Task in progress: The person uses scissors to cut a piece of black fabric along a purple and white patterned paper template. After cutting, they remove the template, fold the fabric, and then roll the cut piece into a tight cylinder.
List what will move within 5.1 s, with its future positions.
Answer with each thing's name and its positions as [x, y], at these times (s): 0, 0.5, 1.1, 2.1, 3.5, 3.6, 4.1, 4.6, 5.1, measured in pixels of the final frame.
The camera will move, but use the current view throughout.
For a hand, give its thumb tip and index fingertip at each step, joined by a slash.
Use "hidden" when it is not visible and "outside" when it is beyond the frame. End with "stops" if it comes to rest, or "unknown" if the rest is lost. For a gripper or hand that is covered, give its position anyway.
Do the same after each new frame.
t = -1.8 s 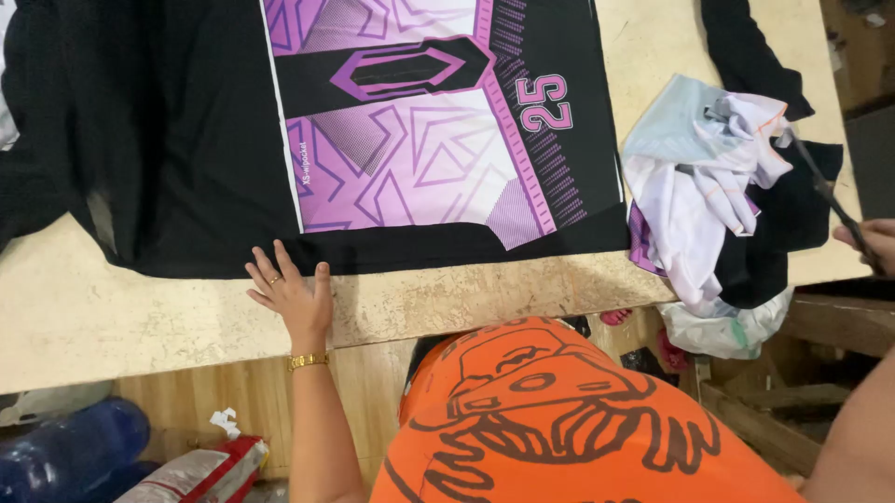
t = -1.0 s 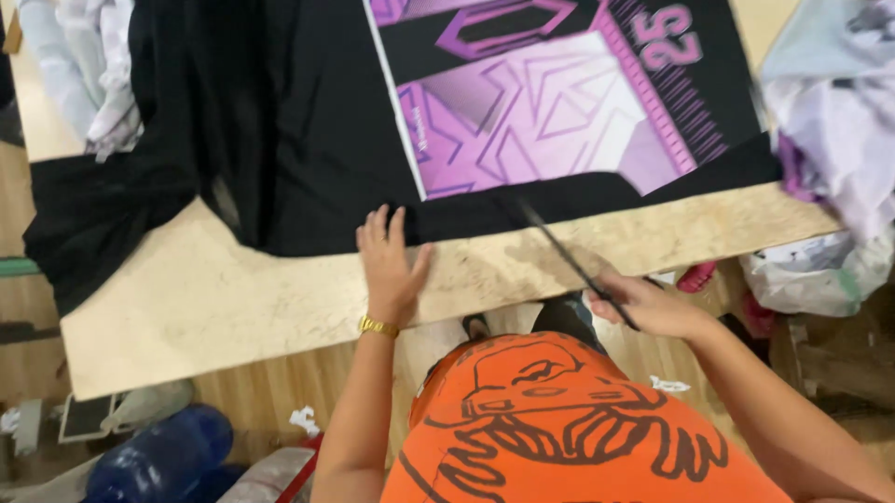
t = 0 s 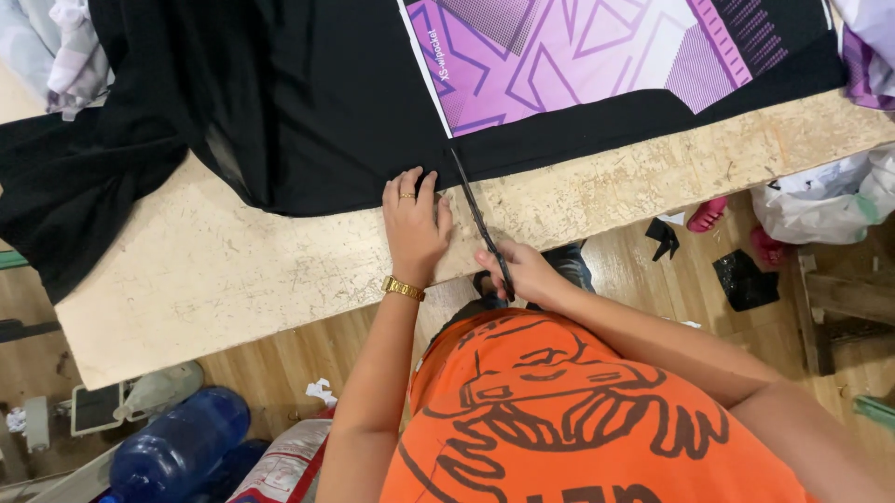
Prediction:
black tailor scissors: [482, 229] [468, 208] [456, 177] [450, 137] [420, 62] [417, 54] [415, 34] outside outside
right hand: [474, 253]/[492, 273] [452, 219]/[468, 245] [441, 190]/[458, 215] [434, 145]/[456, 179] [404, 76]/[426, 107] [404, 67]/[429, 102] [403, 47]/[425, 78] outside/[410, 36] outside

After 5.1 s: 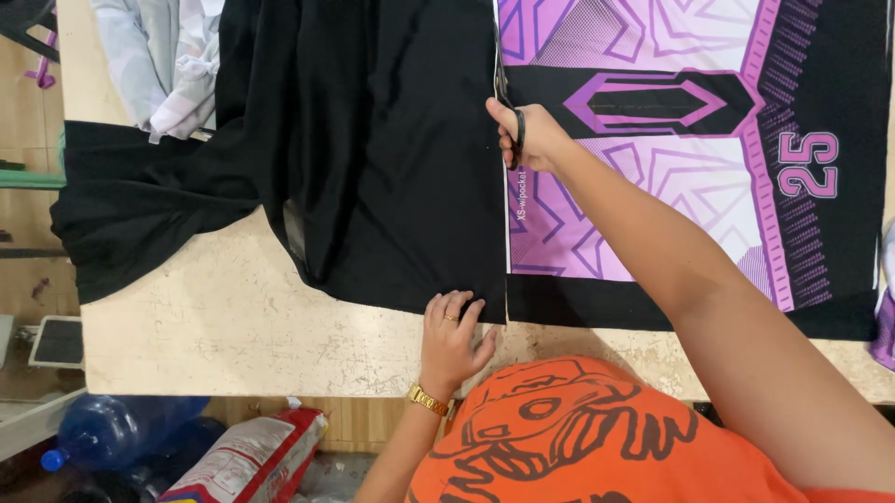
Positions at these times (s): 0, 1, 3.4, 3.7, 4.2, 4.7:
black tailor scissors: [503, 92] [500, 12] hidden [611, 120] [778, 411] [810, 422]
left hand: [492, 329]/[483, 302] [491, 325]/[482, 299] [495, 319]/[478, 297] [497, 325]/[485, 296] [537, 343]/[528, 297] [710, 354]/[707, 297]
right hand: [487, 100]/[502, 131] [479, 16]/[496, 56] unknown

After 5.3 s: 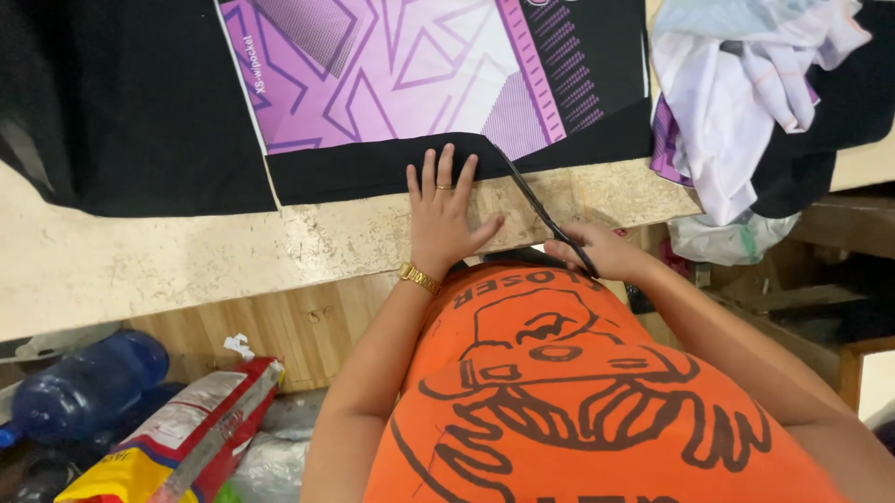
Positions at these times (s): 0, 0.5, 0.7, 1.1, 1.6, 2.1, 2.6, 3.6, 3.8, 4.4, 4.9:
black tailor scissors: [548, 221] [552, 209] [552, 197] [561, 170] [567, 138] [547, 123] [516, 119] [485, 125] [468, 129] [427, 136] [401, 137]
right hand: [543, 249]/[561, 258] [548, 238]/[576, 250] [548, 222]/[578, 232] [565, 196]/[597, 202] [587, 162]/[620, 153] [566, 146]/[597, 128] [538, 144]/[571, 121] [505, 150]/[537, 127] [481, 154]/[515, 131] [435, 162]/[467, 140] [409, 163]/[442, 141]

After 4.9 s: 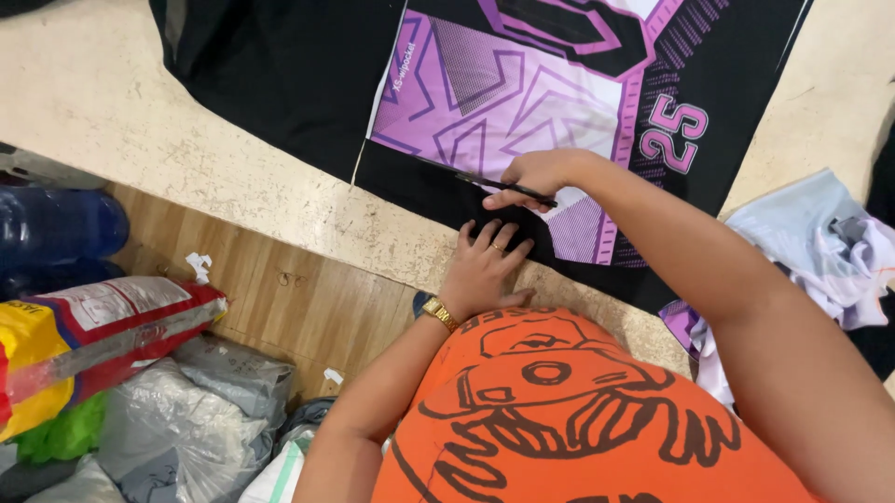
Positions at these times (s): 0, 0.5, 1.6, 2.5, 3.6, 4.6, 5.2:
black tailor scissors: [492, 184] [467, 175] [442, 162] [650, 235] [506, 317] [490, 254] [504, 250]
left hand: [532, 291]/[530, 244] [531, 292]/[529, 243] [529, 289]/[528, 242] [428, 301]/[414, 290] [515, 253]/[571, 231] [514, 232]/[570, 229] [511, 230]/[568, 230]
right hand: [487, 208]/[521, 206] [462, 200]/[497, 198] [436, 190]/[472, 182] [628, 271]/[647, 276] [507, 331]/[464, 322] [484, 247]/[452, 251] [502, 240]/[471, 242]

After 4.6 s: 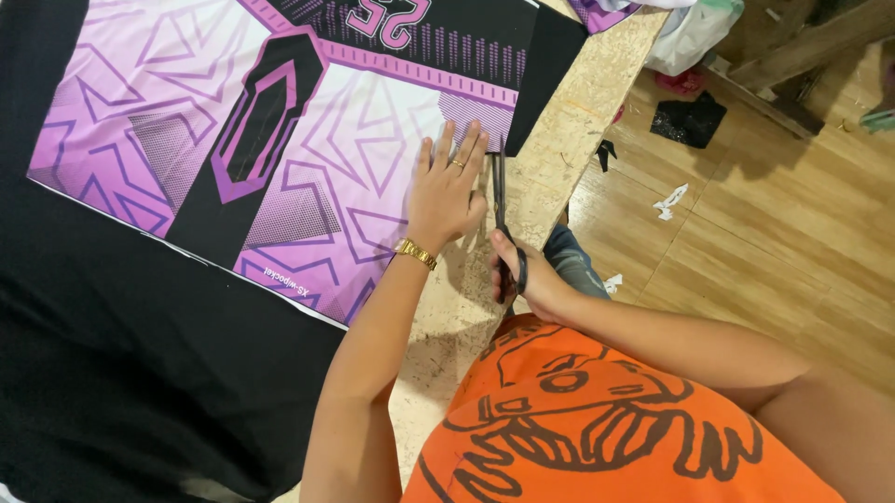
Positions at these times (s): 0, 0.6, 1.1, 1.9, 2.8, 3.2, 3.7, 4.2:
black tailor scissors: [501, 224] [500, 209] [501, 207] [505, 174] [515, 134] [524, 97] [530, 79] [584, 94]
right hand: [493, 230]/[490, 262] [488, 209]/[484, 241] [484, 214]/[484, 243] [491, 177]/[487, 213] [494, 132]/[494, 170] [505, 98]/[502, 146] [515, 79]/[513, 129] [564, 127]/[584, 137]

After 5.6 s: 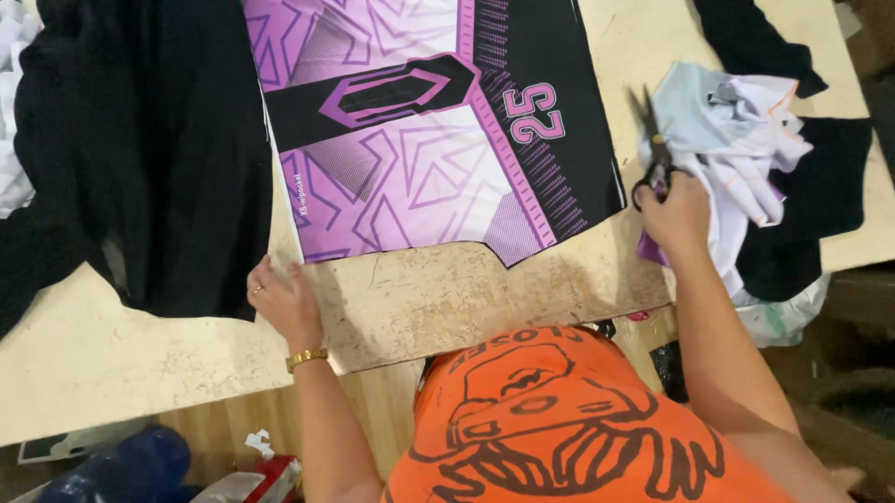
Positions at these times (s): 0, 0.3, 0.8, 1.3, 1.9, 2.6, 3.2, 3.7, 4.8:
black tailor scissors: [657, 147] [710, 146] stops
purple and white patterned template: [420, 92] [420, 92] [418, 89] [411, 89] [414, 100] [423, 113] [439, 155] [439, 157] [435, 148]
left hand: [292, 263]/[267, 259] [221, 282]/[210, 284] [349, 268]/[344, 245] [359, 256]/[347, 251] [358, 193]/[325, 175] [339, 113]/[310, 95] outside outside outside
right hand: [640, 189]/[664, 188] [673, 187]/[708, 186] [606, 231]/[593, 209] [593, 220]/[591, 215] [556, 167]/[573, 111] [546, 48]/outside outside outside unknown

